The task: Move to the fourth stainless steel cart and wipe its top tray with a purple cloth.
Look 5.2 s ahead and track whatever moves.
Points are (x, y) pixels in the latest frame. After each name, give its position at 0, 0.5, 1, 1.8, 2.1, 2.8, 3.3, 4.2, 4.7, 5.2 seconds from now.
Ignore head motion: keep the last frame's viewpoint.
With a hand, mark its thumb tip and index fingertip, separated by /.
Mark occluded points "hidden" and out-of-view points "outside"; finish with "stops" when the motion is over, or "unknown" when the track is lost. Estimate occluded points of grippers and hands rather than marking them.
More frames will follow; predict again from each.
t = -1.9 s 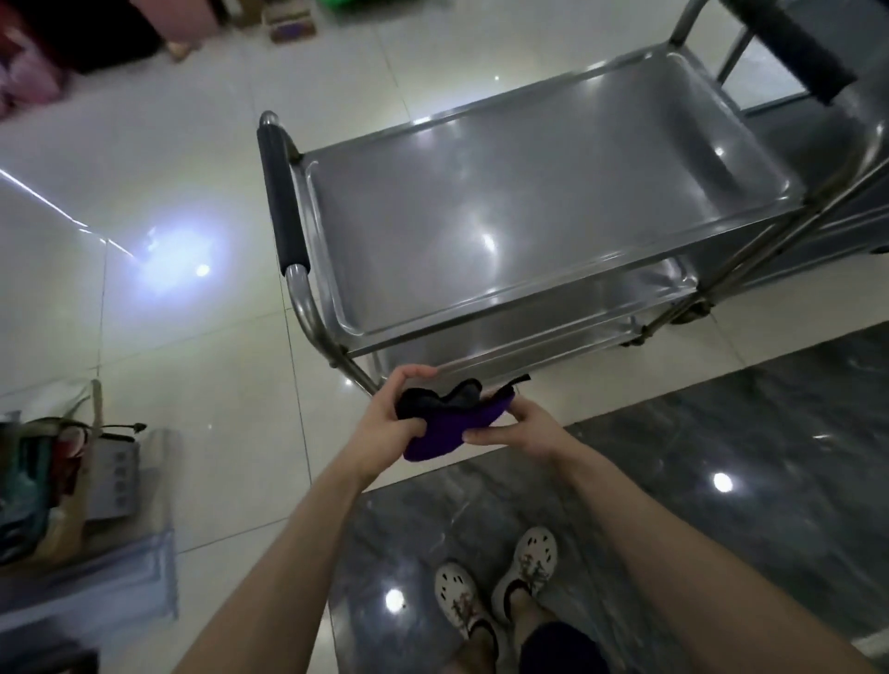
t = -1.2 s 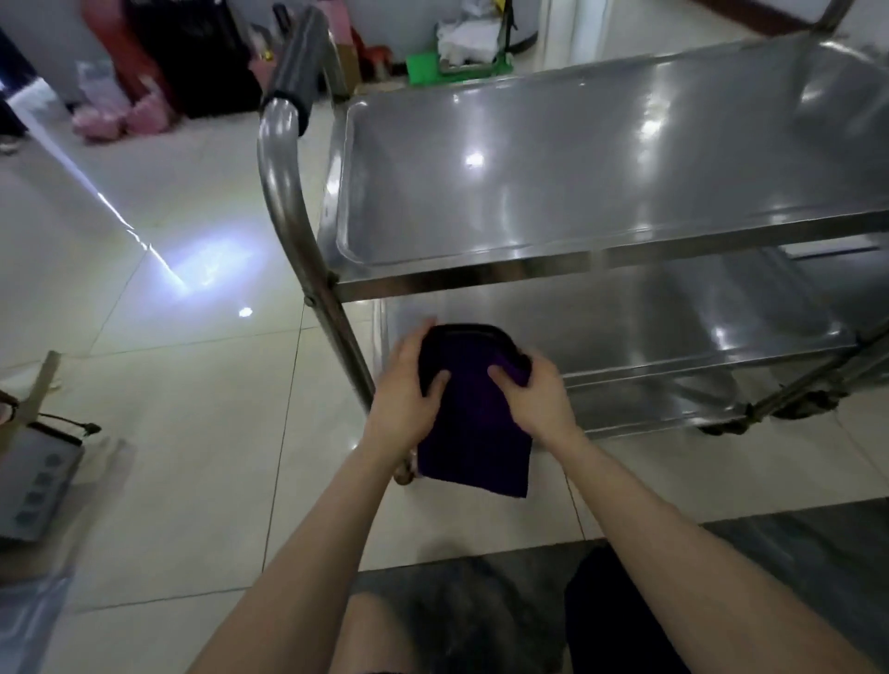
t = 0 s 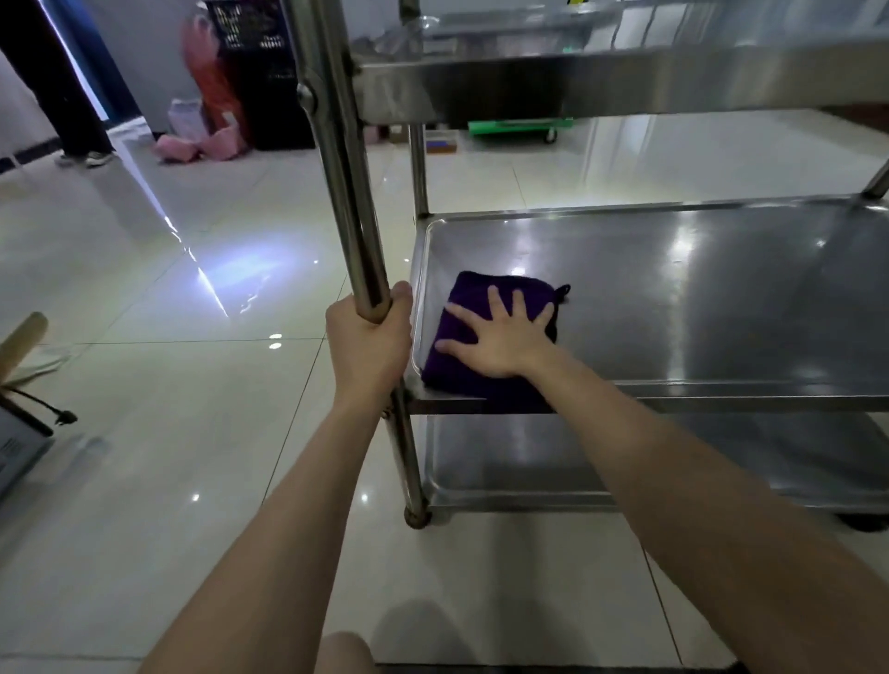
purple cloth: (493, 338) (458, 318) (636, 356) (468, 323) (639, 356) (650, 359) (616, 261) (826, 329) (784, 270) (726, 287)
left hand: (404, 290)/(391, 332) (399, 287)/(389, 326) (399, 297)/(389, 313) (390, 287)/(379, 322) (397, 292)/(379, 313) (570, 330)/(540, 309) (570, 331)/(532, 292) (672, 306)/(625, 285) (717, 325)/(666, 288) (707, 316)/(658, 281)
right hand: (437, 341)/(453, 303) (403, 318)/(416, 287) (590, 352)/(594, 319) (427, 330)/(430, 301) (596, 351)/(595, 320) (610, 351)/(608, 318) (579, 257)/(581, 240) (789, 323)/(773, 295) (749, 261)/(746, 244) (707, 283)/(688, 265)

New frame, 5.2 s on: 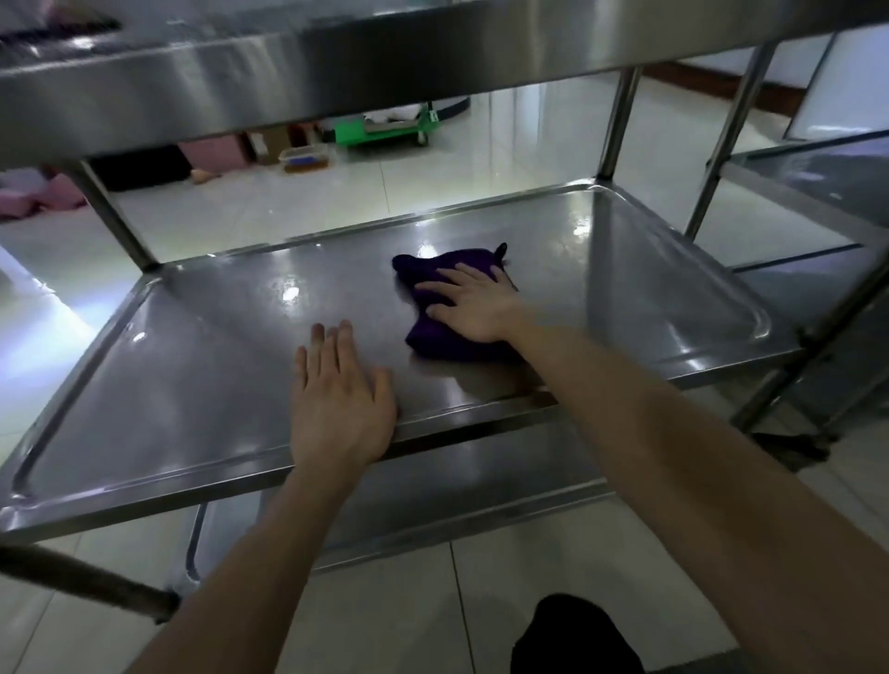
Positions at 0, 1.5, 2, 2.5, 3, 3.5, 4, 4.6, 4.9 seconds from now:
purple cloth: (458, 304) (564, 318) (688, 309) (457, 268) (453, 335) (392, 365) (295, 404) (181, 352) (140, 320)
left hand: (378, 359)/(342, 322) (380, 357)/(344, 316) (377, 363)/(341, 325) (378, 350)/(344, 308) (330, 330)/(305, 306) (166, 388)/(148, 368) outside outside outside
right hand: (429, 306)/(423, 285) (522, 315)/(520, 289) (654, 297)/(653, 274) (428, 271)/(419, 256) (416, 349)/(400, 320) (341, 373)/(334, 343) (236, 415)/(236, 384) (124, 354)/(137, 335) (85, 327)/(108, 314)

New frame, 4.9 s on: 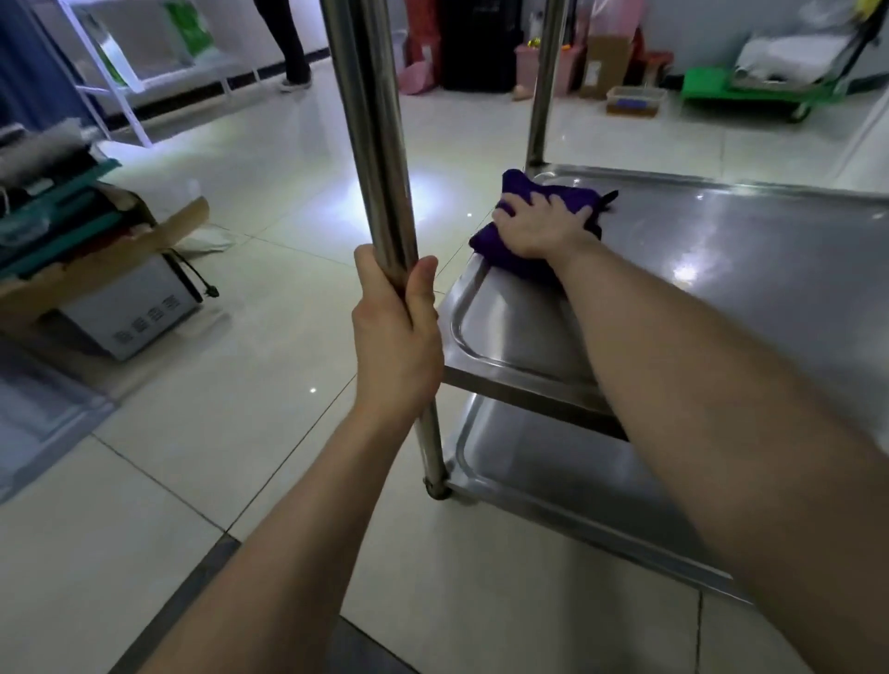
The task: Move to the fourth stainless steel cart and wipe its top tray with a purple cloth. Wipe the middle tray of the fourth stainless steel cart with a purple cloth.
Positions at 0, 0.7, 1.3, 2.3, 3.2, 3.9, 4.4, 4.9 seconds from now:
purple cloth: (536, 225) (782, 412) (606, 613) (602, 466) (555, 453) (549, 391) (660, 476) (577, 387)
left hand: (421, 261)/(406, 273) (464, 288)/(422, 286) (607, 566)/(608, 538) (570, 478)/(567, 448) (484, 397)/(474, 410) (467, 381)/(458, 405) (469, 387)/(463, 397) (466, 388)/(465, 399)
right hand: (500, 213)/(507, 206) (697, 427)/(695, 358) (692, 573)/(688, 507) (580, 483)/(601, 448) (508, 442)/(524, 413) (504, 385)/(517, 362) (621, 470)/(631, 440) (526, 378)/(546, 355)

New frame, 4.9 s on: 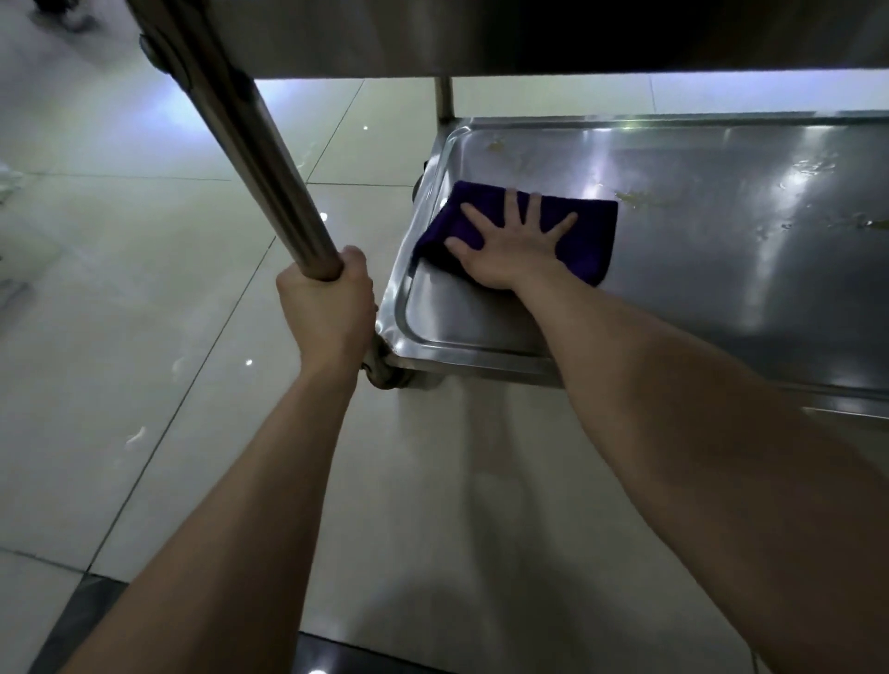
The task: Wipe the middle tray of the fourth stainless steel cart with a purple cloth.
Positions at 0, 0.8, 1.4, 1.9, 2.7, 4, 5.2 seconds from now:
purple cloth: (520, 236) (763, 321) (778, 322) (650, 241) (772, 251) outside outside
left hand: (353, 261)/(355, 278) (363, 221)/(309, 263) (666, 381)/(576, 276) (651, 380)/(578, 273) (640, 381)/(583, 271) outside/(785, 294) outside/(770, 320)
right hand: (448, 240)/(469, 206) (698, 332)/(699, 285) (695, 321)/(704, 270) (585, 240)/(595, 204) (675, 239)/(690, 205) (836, 275)/(861, 243) outside

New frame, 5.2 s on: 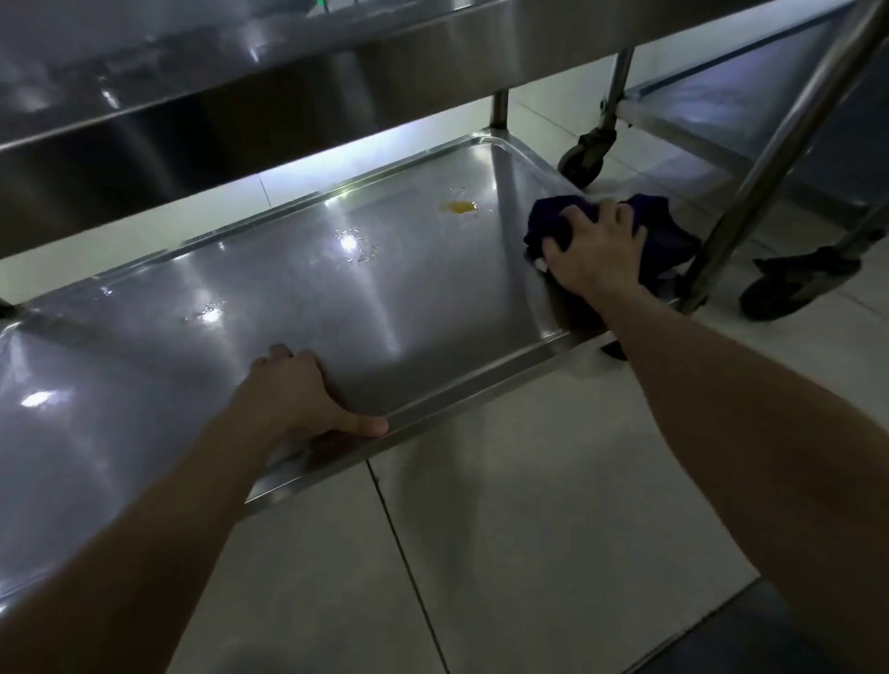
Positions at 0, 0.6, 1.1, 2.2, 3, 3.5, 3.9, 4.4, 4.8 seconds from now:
purple cloth: (607, 239) (539, 292) (449, 335) (283, 413) (128, 445) (156, 508) outside outside (17, 613)
left hand: (394, 434)/(320, 380) (395, 433)/(320, 380) (396, 439)/(321, 385) (181, 561)/(139, 437) (87, 596)/(39, 518) outside outside outside outside
right hand: (547, 242)/(570, 218) (495, 318)/(508, 283) (414, 375)/(419, 335) (226, 487)/(232, 438) (68, 500)/(85, 452) (142, 585)/(111, 532) outside outside (44, 642)/outside

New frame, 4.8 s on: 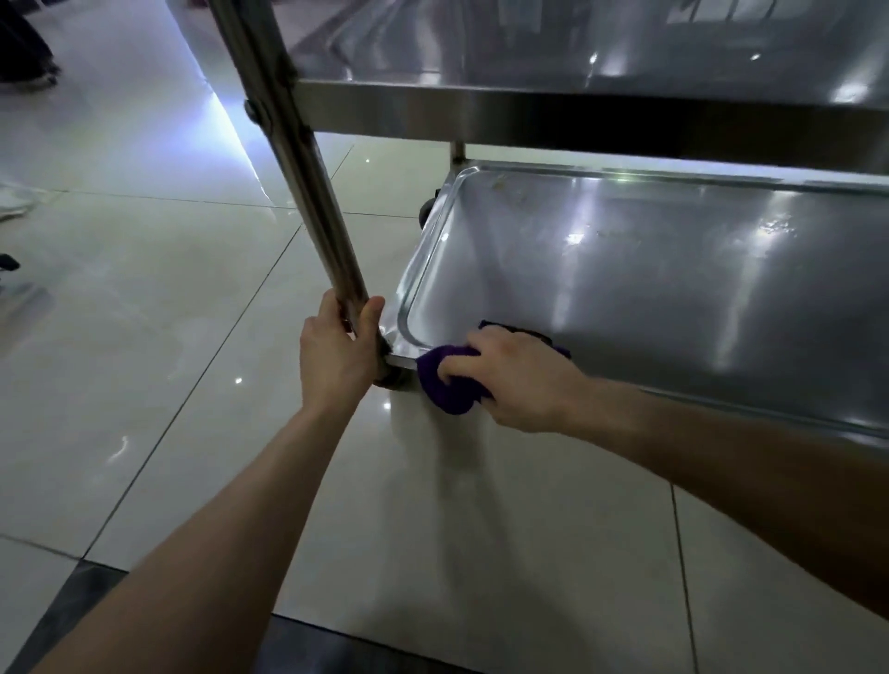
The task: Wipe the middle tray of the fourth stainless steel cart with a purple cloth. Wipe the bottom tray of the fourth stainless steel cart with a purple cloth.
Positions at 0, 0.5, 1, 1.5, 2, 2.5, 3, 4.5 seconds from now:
purple cloth: (479, 368) outside hidden hidden hidden outside outside outside
left hand: (375, 297)/(363, 303) (19, 258)/(78, 330) unknown
right hand: (482, 396)/(444, 368) outside unknown

